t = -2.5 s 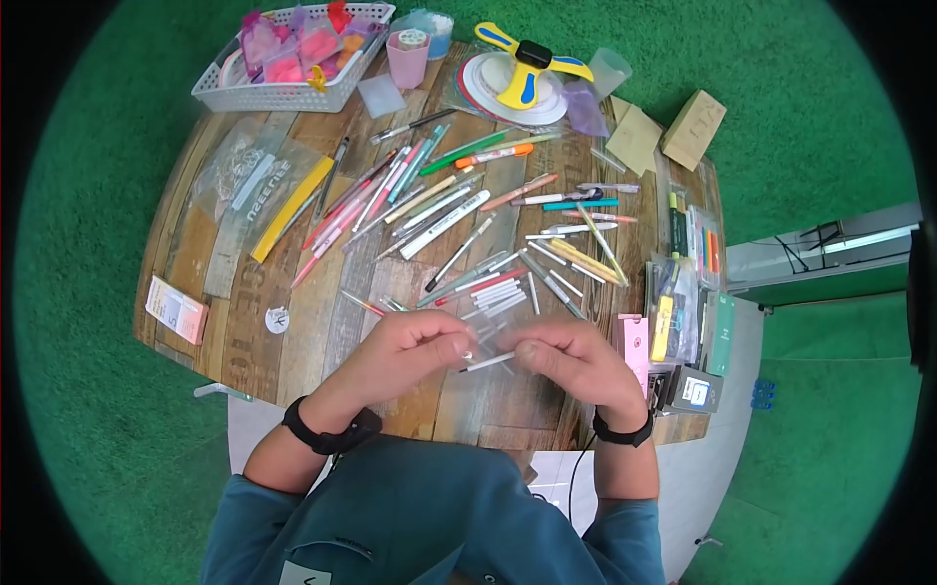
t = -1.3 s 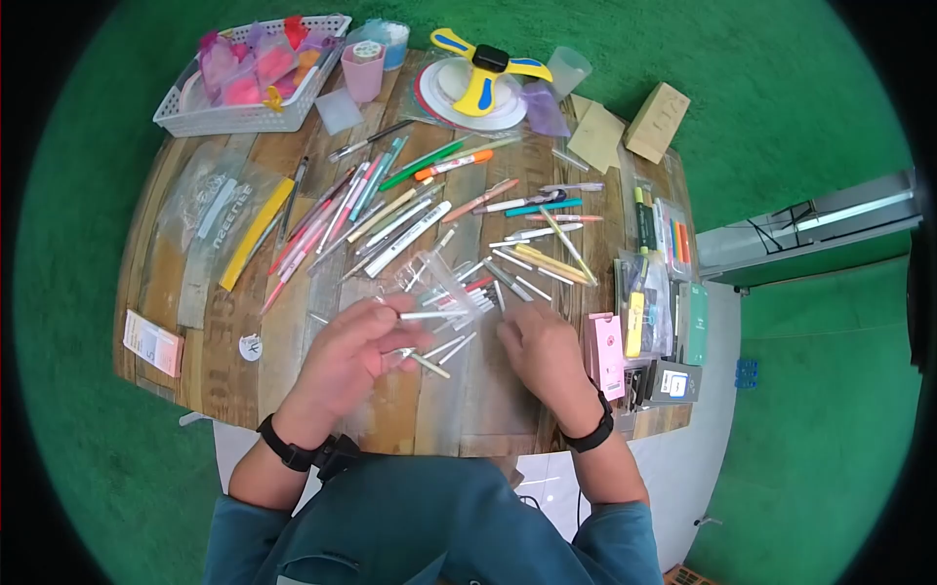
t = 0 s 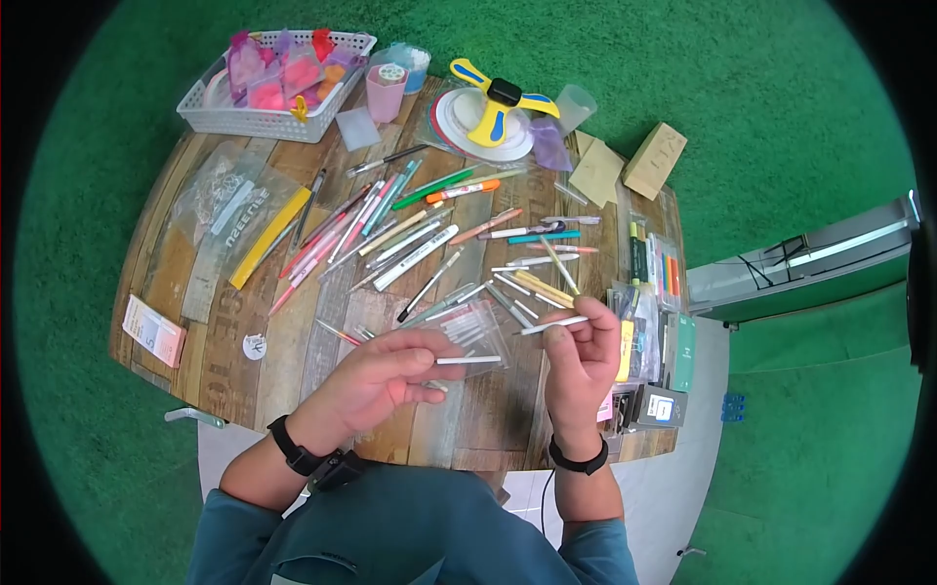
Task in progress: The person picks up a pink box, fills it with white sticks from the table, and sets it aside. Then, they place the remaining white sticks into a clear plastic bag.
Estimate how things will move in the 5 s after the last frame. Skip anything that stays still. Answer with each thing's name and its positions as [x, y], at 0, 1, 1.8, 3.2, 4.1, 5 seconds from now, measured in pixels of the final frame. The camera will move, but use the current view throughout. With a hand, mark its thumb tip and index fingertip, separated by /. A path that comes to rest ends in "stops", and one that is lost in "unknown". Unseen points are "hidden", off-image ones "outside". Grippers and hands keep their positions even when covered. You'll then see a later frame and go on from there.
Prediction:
small clear plastic zip bag: [466, 342] [455, 344] [465, 341] [373, 295] [448, 355] [433, 365]
short white stick with dark tip: [468, 360] [456, 367] [461, 368] [363, 302] hidden hidden
short white stick with dark tip: [553, 325] [460, 361] [464, 363] [370, 302] hidden hidden
short white stick with dark tip: hidden hidden hidden hidden [542, 305] [432, 360]
left hand: [423, 356]/[446, 341] [419, 350]/[444, 336] [434, 382]/[444, 335] [375, 320]/[390, 303] [423, 366]/[442, 363] [433, 384]/[448, 377]
right hand: [554, 332]/[580, 301] [491, 371]/[492, 340] [489, 364]/[498, 324] [507, 351]/[497, 339] [541, 316]/[569, 263] [466, 359]/[455, 338]

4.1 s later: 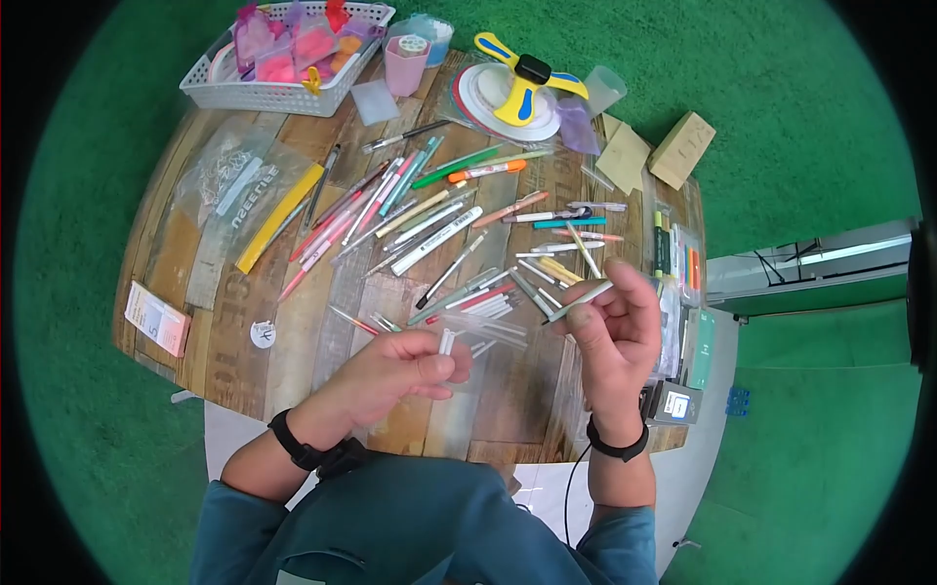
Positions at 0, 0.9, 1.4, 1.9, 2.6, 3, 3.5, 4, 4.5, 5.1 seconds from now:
small clear plastic zip bag: [471, 348] [456, 358] [387, 287] [411, 303] [473, 356] [459, 364] [450, 358] [386, 279] [393, 287] [468, 350]
short white stick with dark tip: [577, 303] [454, 353] hidden hidden hidden hidden hidden hidden hidden hidden
short white stick with dark tip: hidden hidden hidden hidden [534, 308] [465, 353] hidden hidden hidden hidden
short white stick with dark tip: [472, 356] [472, 356] [472, 356] [472, 356] [472, 356] [472, 356] [472, 356] [472, 356] [481, 355] [552, 338]
left hand: [445, 361]/[464, 355] [456, 379]/[470, 371] [382, 299]/[404, 293] [404, 320]/[424, 308] [447, 365]/[461, 362] [450, 373]/[467, 360] [450, 378]/[467, 370] [382, 304]/[399, 284] [392, 314]/[406, 298] [449, 372]/[462, 363]
right hand: [576, 314]/[608, 259] [494, 358]/[483, 335] [505, 323]/[499, 311] [500, 325]/[506, 327] [532, 323]/[557, 273] [487, 348]/[482, 321] [478, 368]/[475, 329] [504, 362]/[499, 351] [495, 354]/[504, 353] [565, 342]/[564, 325]

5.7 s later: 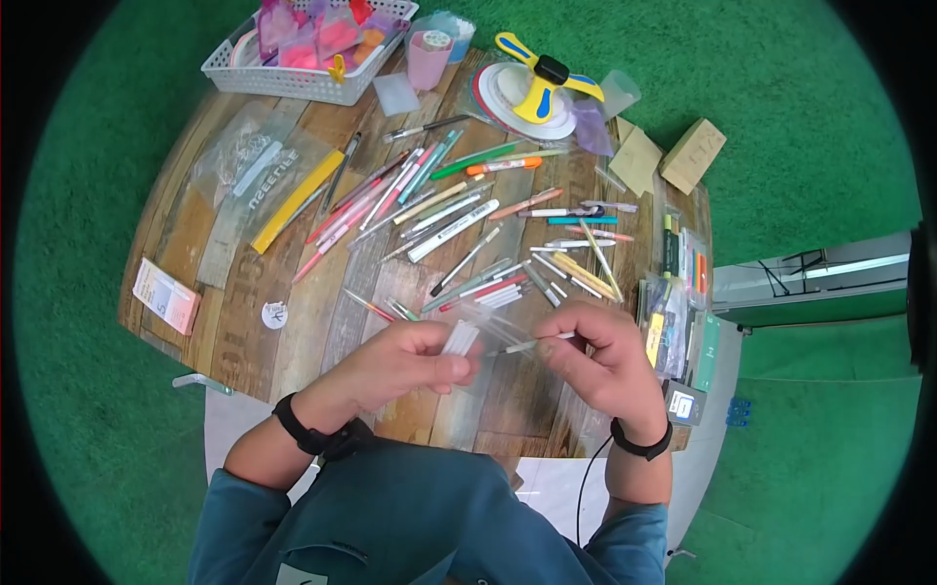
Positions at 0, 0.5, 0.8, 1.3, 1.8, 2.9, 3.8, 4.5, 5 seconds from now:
small clear plastic zip bag: [480, 342] [469, 342] [406, 263] [402, 269] [456, 312] [428, 296] [474, 343] [471, 342] [393, 271]
short white stick with dark tip: [462, 328] [462, 328] [462, 328] [462, 328] [554, 308] hidden hidden hidden hidden
short white stick with dark tip: hidden hidden hidden hidden [497, 310] [497, 310] [572, 320] hidden hidden
left hand: [465, 365]/[478, 355] [466, 363]/[480, 357] [410, 289]/[424, 274] [403, 291]/[415, 276] [450, 337]/[462, 324] [430, 322]/[441, 315] [471, 367]/[477, 359] [471, 367]/[479, 358] [405, 293]/[415, 278]
right hand: [550, 344]/[546, 336] [504, 336]/[495, 326] [522, 328]/[518, 315] [483, 332]/[490, 330] [576, 324]/[567, 309] [515, 315]/[508, 304] [575, 322]/[593, 283] [523, 329]/[517, 308] [466, 319]/[463, 313]

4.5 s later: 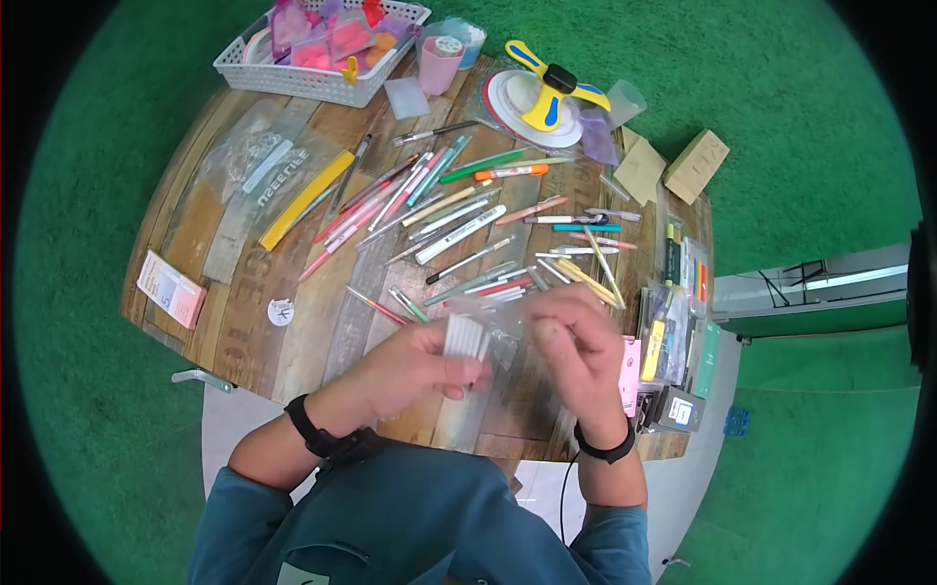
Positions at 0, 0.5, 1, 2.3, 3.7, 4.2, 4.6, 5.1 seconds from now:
small clear plastic zip bag: [477, 344] [403, 271] [429, 271] [500, 340] [473, 307] [491, 335] stops
short white stick with dark tip: hidden hidden [607, 290] [539, 339] hidden hidden hidden hidden
short white stick with dark tip: hidden hidden [519, 307] hidden [583, 309] [525, 335] hidden hidden
left hand: [477, 368]/[485, 360] [414, 293]/[424, 279] [439, 296]/[446, 286] [501, 372]/[510, 352] [471, 330]/[477, 318] [498, 365]/[506, 353] [500, 366]/[510, 355] [491, 357]/[499, 345]
right hand: [530, 331]/[525, 310] [472, 322]/[469, 316] [585, 282]/[584, 264] [551, 341]/[552, 303] [581, 314]/[595, 273] [550, 336]/[549, 304] [542, 338]/[534, 308] [543, 337]/[526, 311]

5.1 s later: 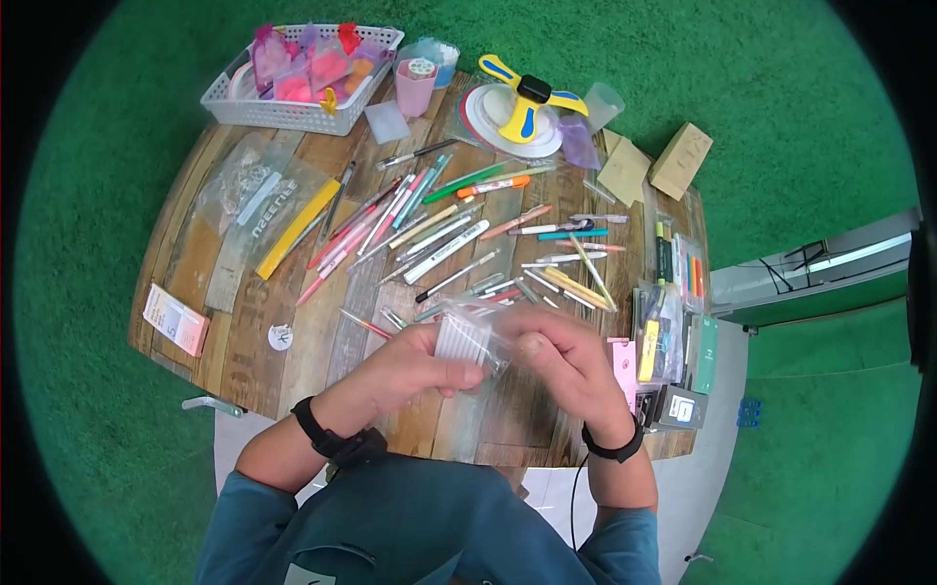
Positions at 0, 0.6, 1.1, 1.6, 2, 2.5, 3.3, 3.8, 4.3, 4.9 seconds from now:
small clear plastic zip bag: [470, 342] [411, 285] [401, 277] [427, 306] [472, 342] [468, 350] [424, 299] [430, 307] [464, 347] [460, 346]
short white stick with dark tip: hidden hidden hidden [511, 289] [547, 298] [518, 314] hidden hidden hidden hidden
short white stick with dark tip: hidden [482, 314] [482, 314] [482, 314] [482, 314] [482, 314] [482, 314] [503, 307] [529, 310] hidden
left hand: [477, 369]/[485, 357] [433, 309]/[438, 297] [419, 300]/[428, 290] [440, 333]/[447, 322] [475, 369]/[485, 357] [474, 376]/[485, 361] [441, 327]/[448, 310] [444, 330]/[453, 315] [472, 376]/[480, 362] [471, 375]/[482, 356]
right hand: [521, 347]/[505, 322] [521, 319]/[512, 308] [500, 311]/[496, 310] [518, 314]/[509, 284] [551, 312]/[566, 256] [527, 321]/[532, 274] [519, 307]/[511, 294] [514, 323]/[503, 298] [541, 310]/[552, 276] [501, 336]/[492, 322]

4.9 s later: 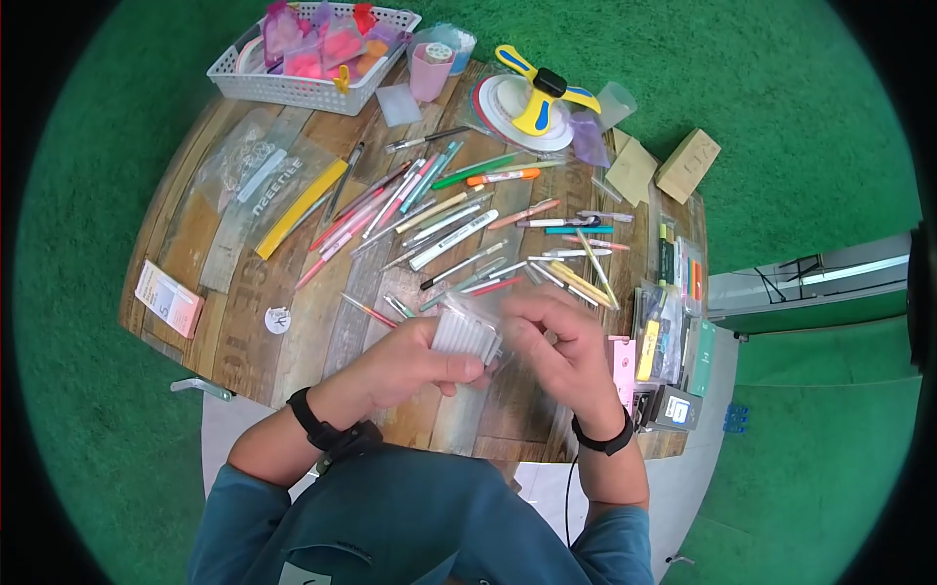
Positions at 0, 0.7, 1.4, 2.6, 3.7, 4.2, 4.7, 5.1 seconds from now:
small clear plastic zip bag: [468, 336] [399, 262] [419, 275] [461, 323] [458, 323] [427, 282] [434, 286] [461, 314]
short white stick with dark tip: hidden hidden [477, 306] [488, 329] [479, 342] hidden hidden hidden
left hand: [480, 367]/[489, 348] [420, 279]/[429, 266] [428, 296]/[439, 284] [466, 351]/[482, 328] [459, 348]/[475, 332] [433, 312]/[452, 290] [428, 304]/[453, 287] [452, 335]/[470, 321]
right hand: [514, 328]/[505, 313] [503, 302]/[497, 293] [497, 299]/[494, 296] [509, 319]/[496, 295] [502, 329]/[500, 293] [568, 318]/[570, 310] [567, 297]/[573, 303] [579, 307]/[579, 301]

